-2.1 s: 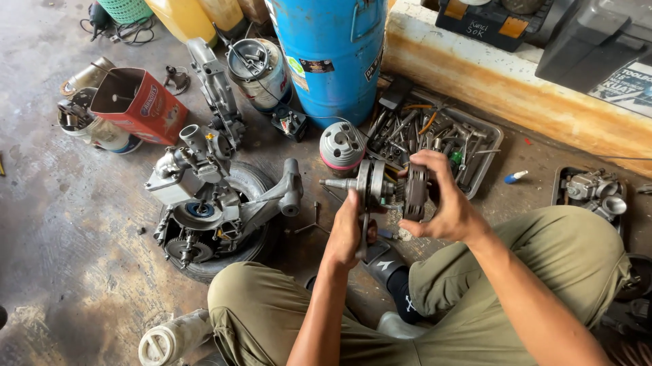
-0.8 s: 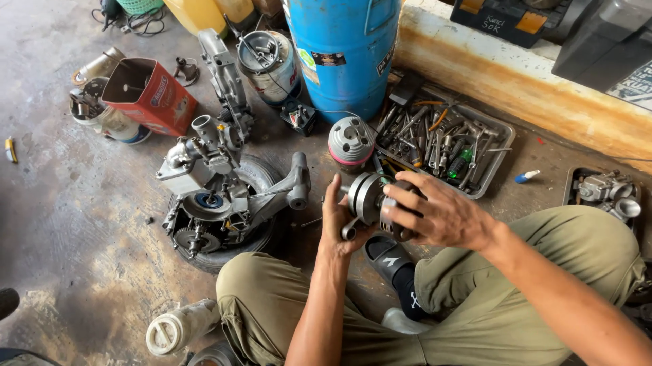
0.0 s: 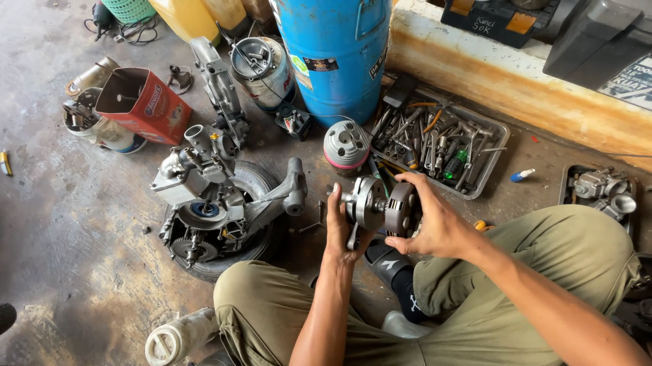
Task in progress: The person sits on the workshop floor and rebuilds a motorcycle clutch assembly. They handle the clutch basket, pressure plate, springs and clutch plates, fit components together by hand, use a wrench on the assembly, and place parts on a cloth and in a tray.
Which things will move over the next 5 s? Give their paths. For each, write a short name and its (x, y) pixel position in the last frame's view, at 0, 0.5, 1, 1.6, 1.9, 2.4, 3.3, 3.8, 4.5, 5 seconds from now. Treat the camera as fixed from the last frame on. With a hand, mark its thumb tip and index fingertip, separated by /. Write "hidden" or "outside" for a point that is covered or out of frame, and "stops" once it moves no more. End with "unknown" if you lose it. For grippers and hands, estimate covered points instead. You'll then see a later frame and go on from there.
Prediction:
steel crankshaft with connecting rod: (367, 203) (381, 204) (375, 192) (368, 177) (375, 176) (391, 181) (371, 179) (357, 178) (349, 191) (362, 192)
round metal clutch assembly: (401, 209) (408, 205) (386, 195) (379, 209) (380, 217) (371, 223) (374, 203) (376, 204) (383, 206) (407, 199)
left hand: (339, 179)/(371, 179) (362, 185)/(401, 203) (356, 187)/(372, 203) (356, 188)/(377, 197) (355, 197)/(376, 204) (344, 246)/(365, 248) (348, 197)/(375, 196) (344, 183)/(377, 184) (342, 189)/(358, 177) (373, 197)/(358, 170)
right hand: (389, 244)/(398, 172) (439, 218)/(377, 192) (413, 234)/(397, 150) (375, 242)/(379, 173) (372, 243)/(376, 182) (348, 247)/(355, 187) (352, 240)/(363, 166) (357, 238)/(369, 167) (357, 251)/(382, 169) (385, 219)/(400, 171)

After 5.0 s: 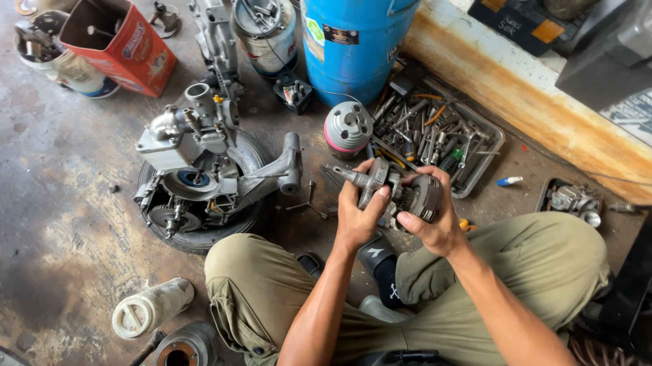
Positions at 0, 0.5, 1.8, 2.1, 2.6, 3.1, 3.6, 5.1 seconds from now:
steel crankshaft with connecting rod: (378, 186) (383, 189) (392, 225) (383, 240) (374, 244) (374, 237) (381, 245) (362, 230)
round metal clutch assembly: (424, 200) (431, 199) (423, 222) (418, 239) (414, 250) (415, 242) (414, 245) (468, 235)
left hand: (391, 194)/(375, 162) (399, 212)/(378, 168) (390, 261)/(407, 199) (397, 268)/(393, 221) (385, 254)/(384, 225) (386, 250)/(378, 223) (394, 262)/(382, 222) (370, 246)/(363, 207)
right hand: (399, 219)/(420, 170) (409, 217)/(424, 170) (410, 219)/(412, 195) (404, 248)/(402, 215) (398, 277)/(402, 217) (398, 271)/(403, 213) (411, 256)/(406, 214) (501, 250)/(442, 184)

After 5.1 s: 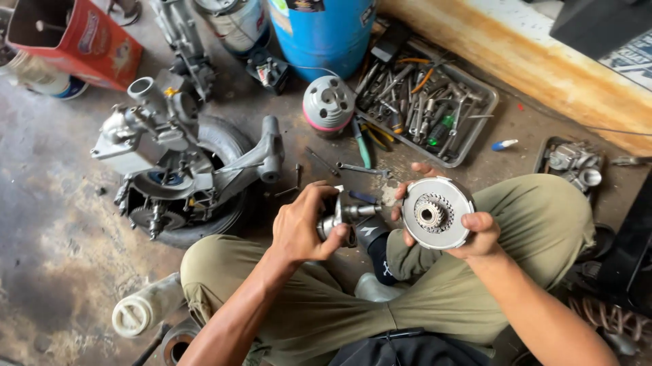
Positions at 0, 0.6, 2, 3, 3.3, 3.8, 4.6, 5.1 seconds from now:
steel crankshaft with connecting rod: (336, 216) (346, 211) (395, 200) outside outside outside outside outside
round metal clutch assembly: (437, 213) (441, 213) (524, 215) outside outside outside outside outside
left hand: (345, 231)/(336, 192) (316, 188)/(347, 180) (420, 222)/(378, 167) outside outside outside outside outside
right hand: (470, 227)/(411, 161) (477, 232)/(418, 159) (552, 249)/(527, 157) outside outside outside outside outside

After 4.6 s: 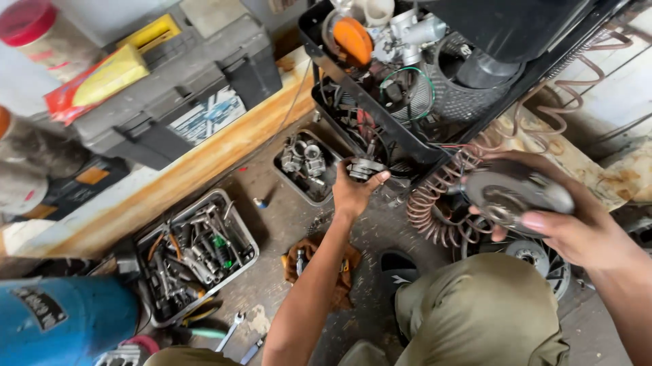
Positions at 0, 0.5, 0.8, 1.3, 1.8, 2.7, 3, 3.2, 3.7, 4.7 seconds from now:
steel crankshaft with connecting rod: (365, 169) (384, 146) (382, 147) (378, 149) (367, 159) (345, 179) stops
round metal clutch assembly: (517, 197) (544, 175) (534, 168) (481, 167) (303, 209) outside (193, 344) (209, 335) (219, 332) (217, 337)
left hand: (386, 177)/(355, 165) (395, 148)/(370, 141) (388, 146)/(373, 141) (389, 166)/(376, 142) (263, 235)/(271, 187) outside/(141, 352) (161, 356)/(163, 332) (180, 344)/(178, 321) (185, 338)/(189, 316) (187, 345)/(188, 322)
right hand: (524, 219)/(493, 159) (553, 196)/(528, 137) (541, 191)/(521, 132) (485, 188)/(456, 134) (306, 216)/(288, 201) outside (196, 330)/(203, 308) (214, 319)/(220, 310) (231, 326)/(231, 314) (228, 331)/(228, 319)

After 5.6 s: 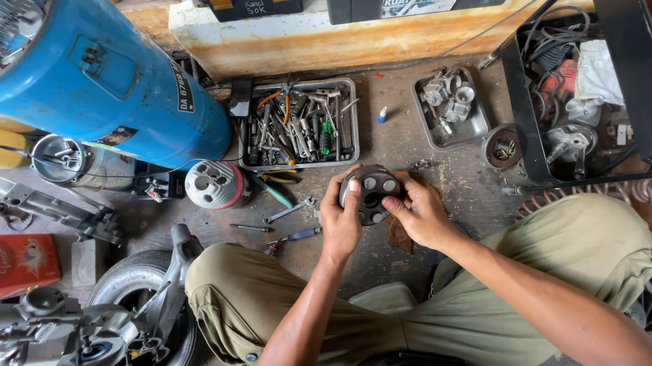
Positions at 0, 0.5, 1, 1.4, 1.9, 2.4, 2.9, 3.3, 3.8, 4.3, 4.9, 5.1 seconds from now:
round metal clutch assembly: (371, 195) (369, 195) (375, 183) (376, 183) (375, 182) (386, 190) (383, 190) (381, 195) (378, 192) (378, 196) (375, 189) (373, 190)
left hand: (355, 183)/(360, 167) (350, 180)/(356, 166) (348, 182)/(357, 163) (357, 181)/(358, 165) (359, 181)/(359, 166) (374, 205)/(375, 185) (385, 208)/(373, 180) (388, 211)/(375, 186) (381, 205)/(370, 184) (385, 210)/(372, 187) (382, 202)/(368, 183) (383, 199)/(370, 183)
right hand: (383, 199)/(379, 188) (382, 197)/(379, 182) (398, 181)/(391, 183) (394, 179)/(387, 184) (393, 188)/(387, 180) (393, 198)/(394, 180) (388, 206)/(390, 178) (387, 208)/(387, 181) (383, 211)/(383, 178) (380, 208)/(384, 182) (380, 200)/(378, 173) (380, 198)/(379, 179)

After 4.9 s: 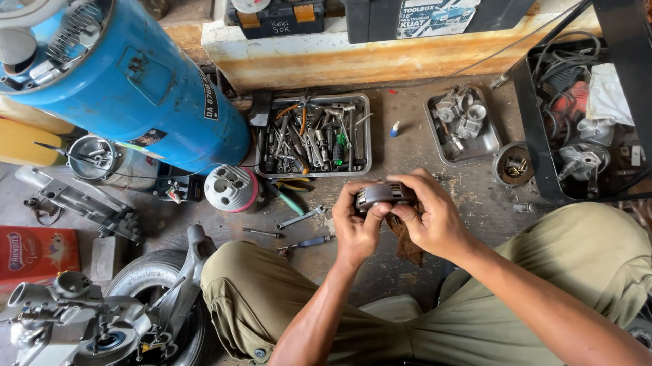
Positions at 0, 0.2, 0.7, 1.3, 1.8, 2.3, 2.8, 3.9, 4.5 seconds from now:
round metal clutch assembly: (385, 195) (383, 197) (384, 195) (405, 177) (415, 192) (403, 190) (336, 184) (367, 163) (387, 169)
left hand: (391, 207)/(378, 189) (392, 205)/(380, 190) (392, 200)/(379, 187) (397, 197)/(383, 168) (403, 212)/(397, 179) (383, 195)/(375, 174) (298, 194)/(318, 179) (350, 141)/(373, 153) (375, 148)/(395, 161)
right hand: (390, 206)/(388, 180) (389, 205)/(388, 186) (387, 202)/(391, 182) (423, 161)/(412, 156) (422, 174)/(416, 164) (403, 189)/(408, 167) (353, 225)/(324, 146) (431, 191)/(422, 179) (435, 189)/(435, 184)

